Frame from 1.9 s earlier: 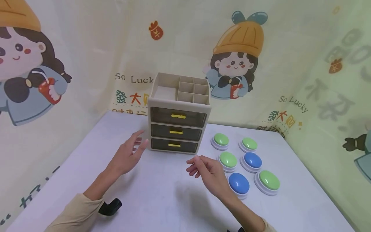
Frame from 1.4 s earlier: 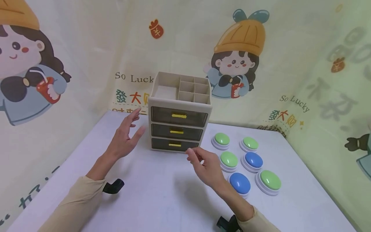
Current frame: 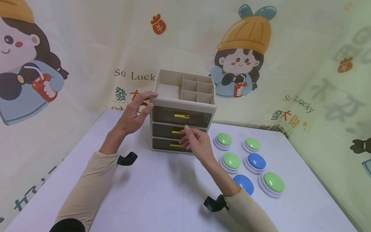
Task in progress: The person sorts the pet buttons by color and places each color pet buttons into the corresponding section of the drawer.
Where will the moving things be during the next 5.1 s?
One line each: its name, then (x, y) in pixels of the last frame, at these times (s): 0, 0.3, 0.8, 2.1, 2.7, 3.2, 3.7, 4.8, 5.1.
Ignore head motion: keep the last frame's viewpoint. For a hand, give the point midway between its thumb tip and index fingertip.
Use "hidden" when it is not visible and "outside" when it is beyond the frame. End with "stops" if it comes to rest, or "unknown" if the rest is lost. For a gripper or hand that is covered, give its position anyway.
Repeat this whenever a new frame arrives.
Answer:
translucent gray drawer with yellow handle: (182, 117) (182, 117) (180, 116) (181, 129) (181, 138) stops
right hand: (181, 131) (183, 123) (182, 117) (183, 136) (183, 149) (184, 157) (185, 177) (207, 179) (216, 170)

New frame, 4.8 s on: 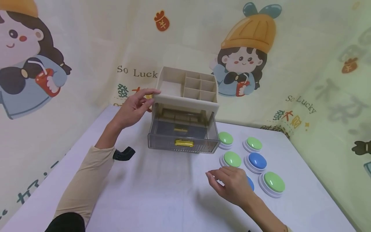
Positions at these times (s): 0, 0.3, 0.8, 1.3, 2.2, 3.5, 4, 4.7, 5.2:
green pet button: (232, 160) (232, 160) (232, 160) (232, 160) (232, 159) (235, 153) (235, 151) (241, 146) (245, 141)
right hand: (209, 177) (218, 168) (223, 159) (226, 155) (230, 158) (234, 151) (235, 150) (240, 145) (243, 138)

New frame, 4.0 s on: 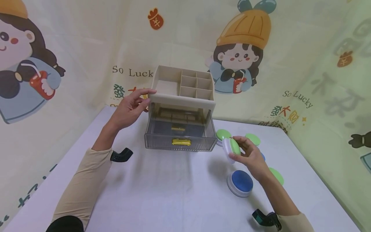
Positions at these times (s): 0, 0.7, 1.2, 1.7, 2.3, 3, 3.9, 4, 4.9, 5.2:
green pet button: (232, 148) (238, 143) (241, 137) (236, 129) (228, 120) (211, 116) (188, 116) (186, 117) (171, 121) (168, 123)
right hand: (232, 147) (238, 142) (240, 135) (236, 126) (226, 118) (207, 115) (183, 116) (180, 116) (165, 119) (163, 121)

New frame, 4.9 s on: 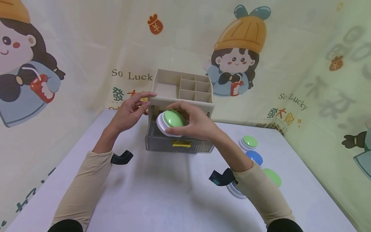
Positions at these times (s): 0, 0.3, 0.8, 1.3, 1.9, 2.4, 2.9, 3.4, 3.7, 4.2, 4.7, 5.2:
green pet button: (172, 122) (168, 124) (166, 132) stops
right hand: (166, 120) (164, 123) (166, 117) (169, 117) (184, 121) (201, 119) (214, 118) (224, 116) (227, 115) (227, 120) (226, 124) (221, 128)

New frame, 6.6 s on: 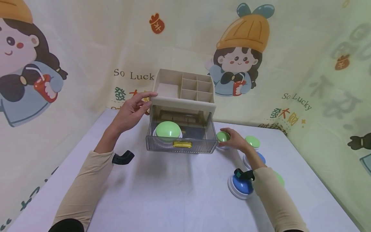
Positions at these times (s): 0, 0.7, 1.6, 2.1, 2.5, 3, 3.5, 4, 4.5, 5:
green pet button: (223, 139) (223, 137) (227, 131) (227, 131) (228, 128) (230, 127) (231, 126) (229, 127) (225, 125) (211, 119)
right hand: (219, 138) (222, 135) (227, 128) (228, 127) (229, 124) (231, 122) (231, 122) (230, 124) (227, 121) (211, 116)

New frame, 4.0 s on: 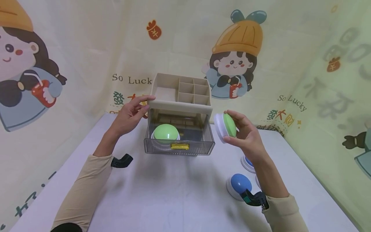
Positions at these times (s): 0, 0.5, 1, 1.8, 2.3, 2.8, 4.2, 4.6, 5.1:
green pet button: (225, 127) (221, 125) (208, 120) (196, 125) (192, 133) stops
right hand: (227, 125) (223, 122) (208, 117) (193, 124) (197, 121) (202, 122) (179, 164) (174, 165) (172, 157)

